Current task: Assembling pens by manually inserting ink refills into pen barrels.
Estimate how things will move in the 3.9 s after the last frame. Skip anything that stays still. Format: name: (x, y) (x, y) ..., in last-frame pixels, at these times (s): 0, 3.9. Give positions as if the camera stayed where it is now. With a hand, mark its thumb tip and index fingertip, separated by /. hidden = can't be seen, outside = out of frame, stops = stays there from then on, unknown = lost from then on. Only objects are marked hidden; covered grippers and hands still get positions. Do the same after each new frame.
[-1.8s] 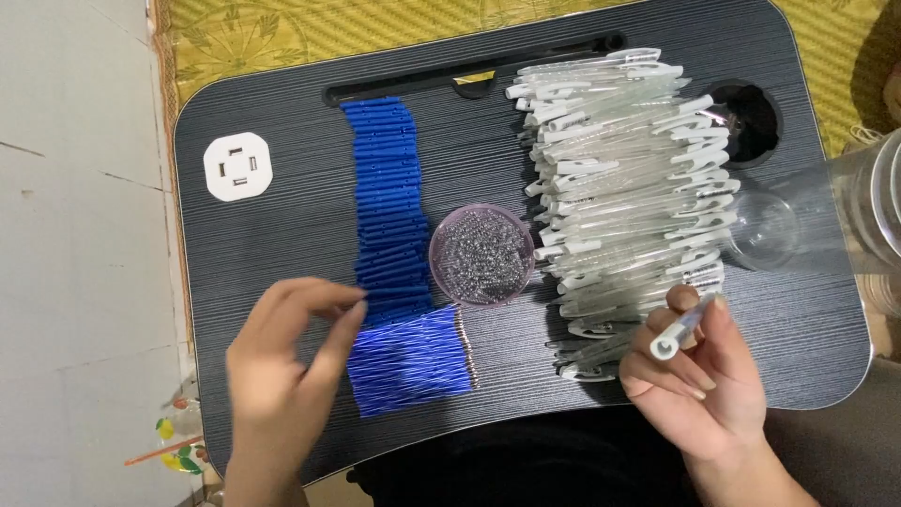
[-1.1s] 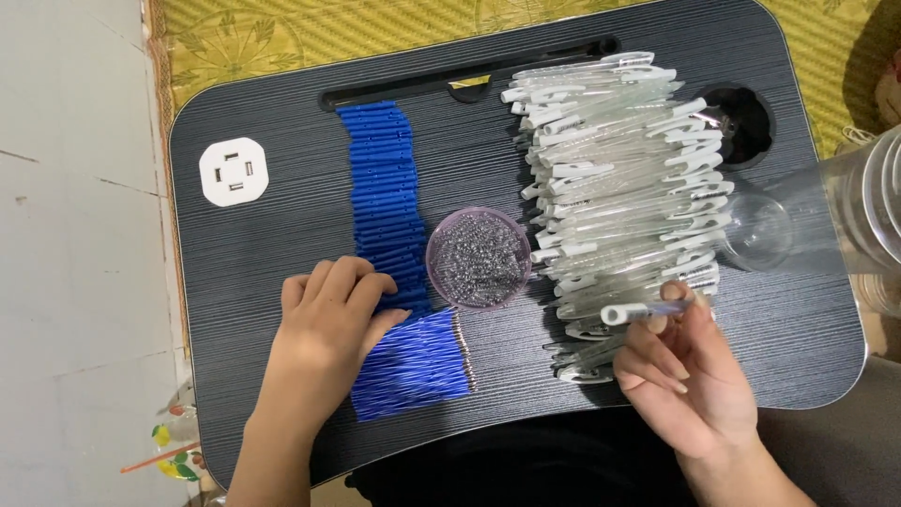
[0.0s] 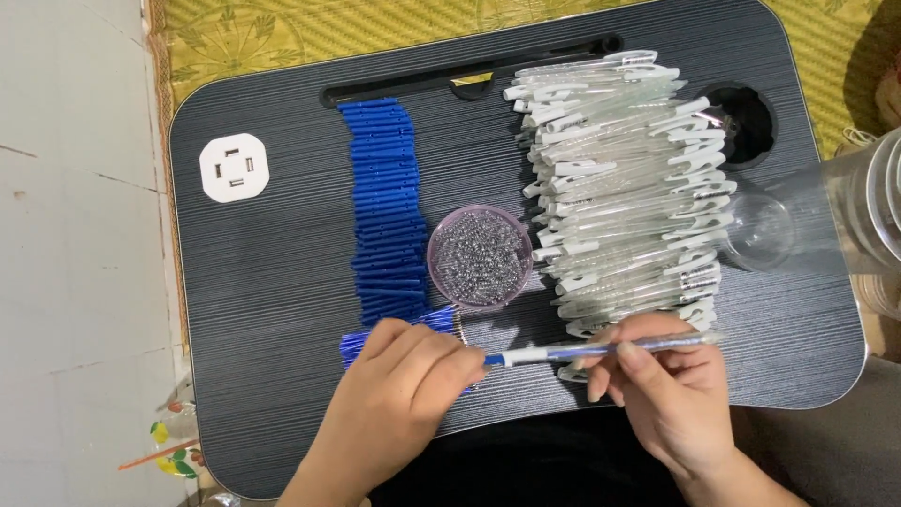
left hand: (481, 371)/(476, 363) outside/(558, 465)
right hand: (626, 352)/(614, 338) (880, 292)/(858, 280)

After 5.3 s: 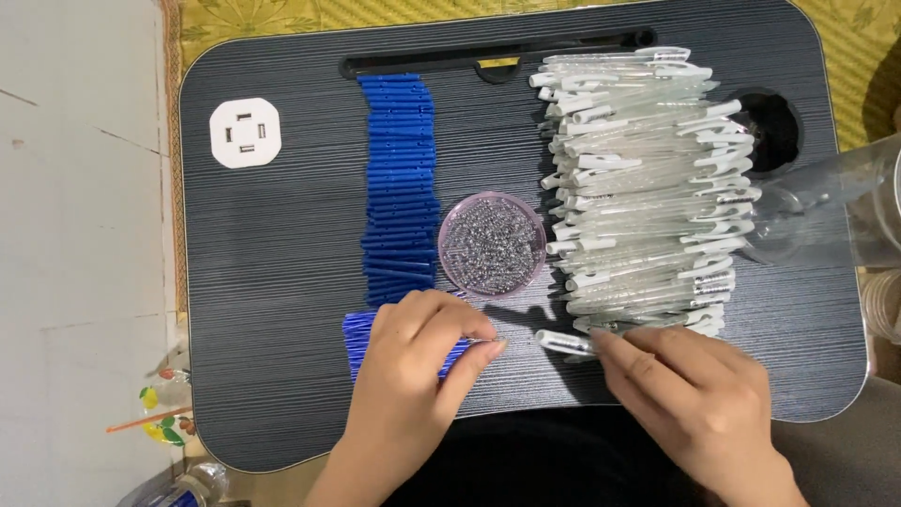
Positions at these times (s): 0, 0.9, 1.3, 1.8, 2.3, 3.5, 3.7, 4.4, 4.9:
clear pen barrel with white clip: (619, 352) (599, 363) (597, 371) (640, 364) (623, 354) (597, 353) (594, 354) (584, 350) (578, 387)
blue pen plunger: hidden hidden hidden hidden hidden hidden (400, 284) (484, 346) (489, 388)
small metal spring: (500, 338) (512, 364) hidden hidden hidden hidden hidden hidden hidden
left hand: (498, 351)/(491, 342) (508, 368)/(503, 364) (505, 398)/(506, 372) (342, 330)/(333, 317) (348, 331)/(345, 324) (386, 293)/(374, 270) (393, 291)/(382, 276) (463, 365)/(462, 347) (486, 403)/(479, 395)
right hand: (612, 355)/(606, 334) (592, 371)/(581, 349) (586, 380)/(583, 353) (621, 375)/(638, 342) (615, 368)/(627, 343) (595, 367)/(602, 340) (590, 368)/(598, 343) (575, 349)/(570, 331) (569, 403)/(543, 376)

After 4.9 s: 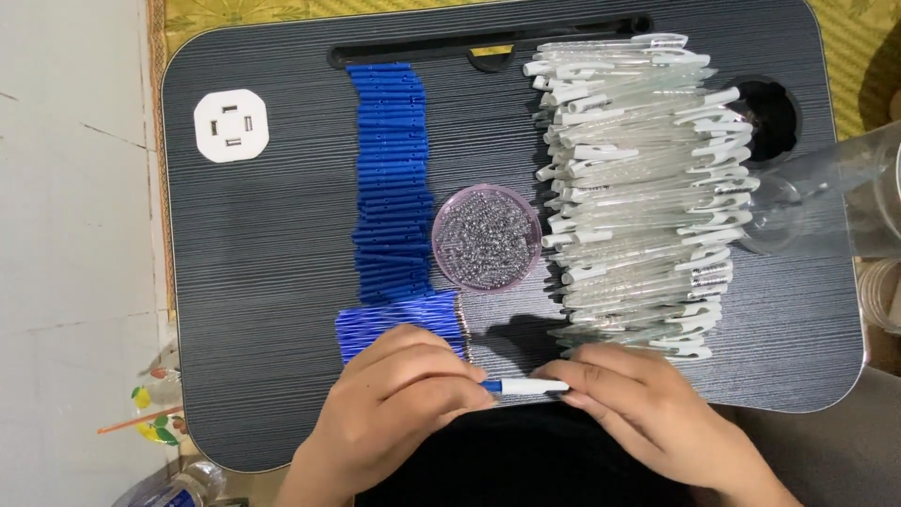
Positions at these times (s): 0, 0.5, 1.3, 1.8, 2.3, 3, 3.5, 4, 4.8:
clear pen barrel with white clip: hidden hidden hidden (631, 350) (631, 350) (651, 352) (762, 356) (624, 335) (674, 318)
small metal spring: hidden hidden hidden hidden hidden hidden (498, 266) (502, 306) hidden
left hand: (486, 401)/(479, 393) (497, 387)/(490, 372) (479, 360)/(470, 380) (466, 362)/(477, 343) (479, 360)/(487, 351) (487, 279)/(483, 267) (496, 274)/(494, 258) (489, 298)/(478, 279) (367, 293)/(366, 283)
right hand: (569, 400)/(542, 372) (553, 381)/(546, 358) (577, 405)/(578, 379) (834, 386)/(836, 376) unknown

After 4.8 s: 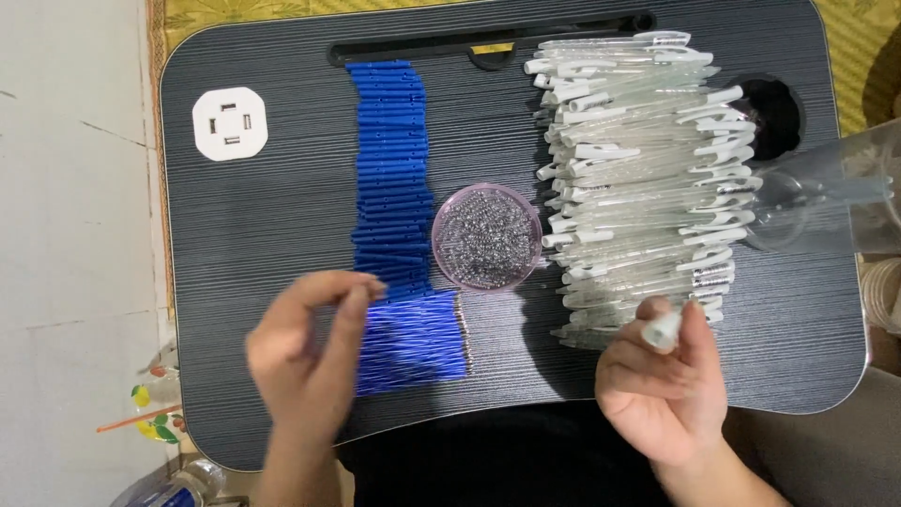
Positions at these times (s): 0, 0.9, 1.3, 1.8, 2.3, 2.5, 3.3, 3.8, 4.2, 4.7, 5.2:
clear pen barrel with white clip: (676, 323) (619, 310) (601, 324) (584, 327) (600, 339) (606, 342) (604, 332) (613, 335) (611, 338) (597, 351) (565, 383)
blue pen plunger: hidden hidden hidden hidden hidden hidden (422, 290) (467, 322) (476, 328) (477, 350) (447, 374)
blue ink refill: hidden (401, 304) (400, 307) (420, 319) (591, 343) (596, 346) (589, 333) (595, 335) (600, 337) (594, 353) (566, 385)
left hand: (365, 295)/(365, 285) (346, 321)/(341, 310) (340, 324)/(336, 320) (364, 333)/(362, 327) (406, 311)/(392, 284) (389, 286)/(376, 261) (414, 295)/(404, 289) (456, 333)/(444, 326) (463, 340)/(451, 333) (478, 365)/(467, 349) (420, 386)/(421, 365)
right hand: (692, 307)/(670, 307) (656, 313)/(628, 301) (621, 326)/(594, 305) (602, 328)/(574, 311) (638, 331)/(607, 323) (646, 329)/(615, 321) (651, 332)/(621, 320) (651, 339)/(622, 323) (646, 340)/(618, 324) (625, 358)/(601, 342) (655, 368)/(606, 421)

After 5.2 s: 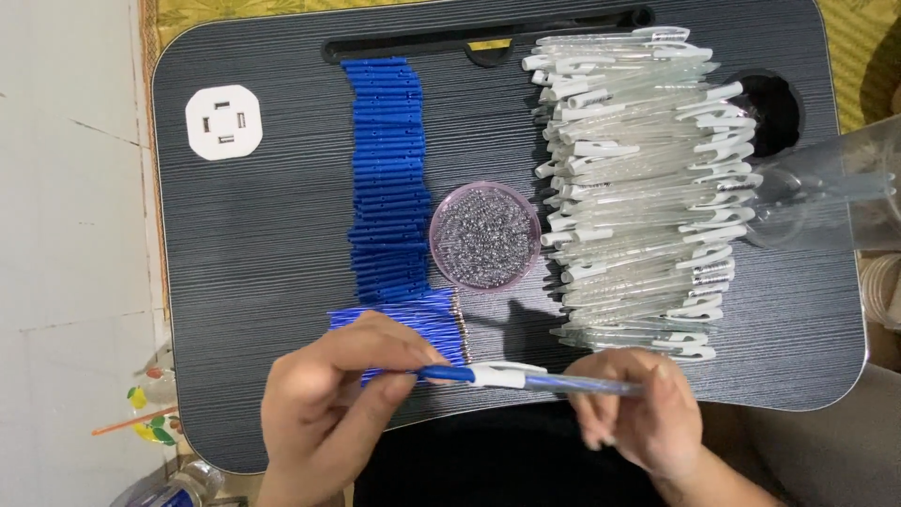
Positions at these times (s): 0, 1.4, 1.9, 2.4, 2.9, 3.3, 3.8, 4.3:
clear pen barrel with white clip: (566, 383) (549, 398) (566, 379) hidden hidden hidden hidden hidden
clear pen barrel with white clip: hidden hidden hidden (632, 340) (632, 340) (632, 341) (657, 361) (647, 325)
blue pen plunger: (446, 373) (451, 381) (427, 375) hidden hidden hidden hidden hidden
blue ink refill: (566, 383) (552, 398) (566, 379) hidden hidden hidden hidden hidden
left hand: (419, 386)/(420, 364) (450, 383)/(426, 398) (429, 389)/(420, 374) (408, 379)/(395, 360) (432, 355)/(430, 340) (463, 278)/(488, 256) (492, 263)/(499, 258) (489, 262)/(490, 237)
right hand: (655, 366)/(606, 420) (565, 406)/(579, 377) (672, 395)/(663, 374) unknown

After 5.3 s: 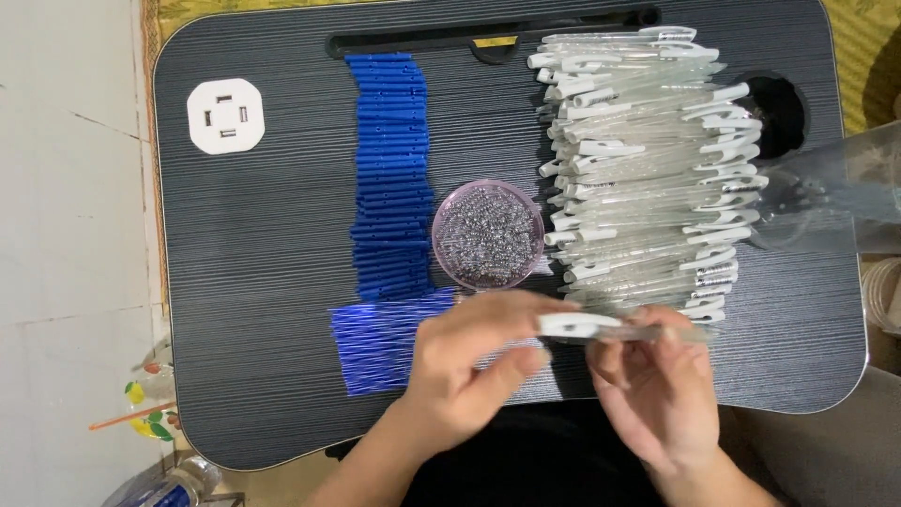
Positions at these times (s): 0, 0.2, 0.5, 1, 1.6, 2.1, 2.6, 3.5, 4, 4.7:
clear pen barrel with white clip: (624, 331) (689, 316) (691, 321) (677, 322) (622, 330) (616, 340) (614, 354) (654, 319) (606, 326) (572, 357)
blue pen plunger: hidden hidden hidden (394, 257) (483, 317) (487, 339) (482, 347) (306, 276) (301, 287) (377, 281)
blue ink refill: hidden hidden hidden hidden hidden hidden hidden (399, 298) (406, 324) (497, 364)
left hand: (543, 350)/(549, 318) (453, 318)/(460, 288) (386, 263)/(382, 244) (389, 260)/(378, 248) (462, 332)/(449, 322) (483, 357)/(472, 339) (466, 359)/(456, 340) (336, 321)/(333, 310) (341, 341)/(337, 332) (409, 346)/(414, 325)
right hand: (670, 337)/(640, 317) (717, 317)/(692, 308) (720, 316)/(703, 310) (708, 318)/(686, 304) (652, 333)/(632, 314) (635, 346)/(614, 328) (645, 359)/(623, 339) (680, 323)/(664, 306) (624, 335)/(610, 314) (600, 358)/(578, 343)

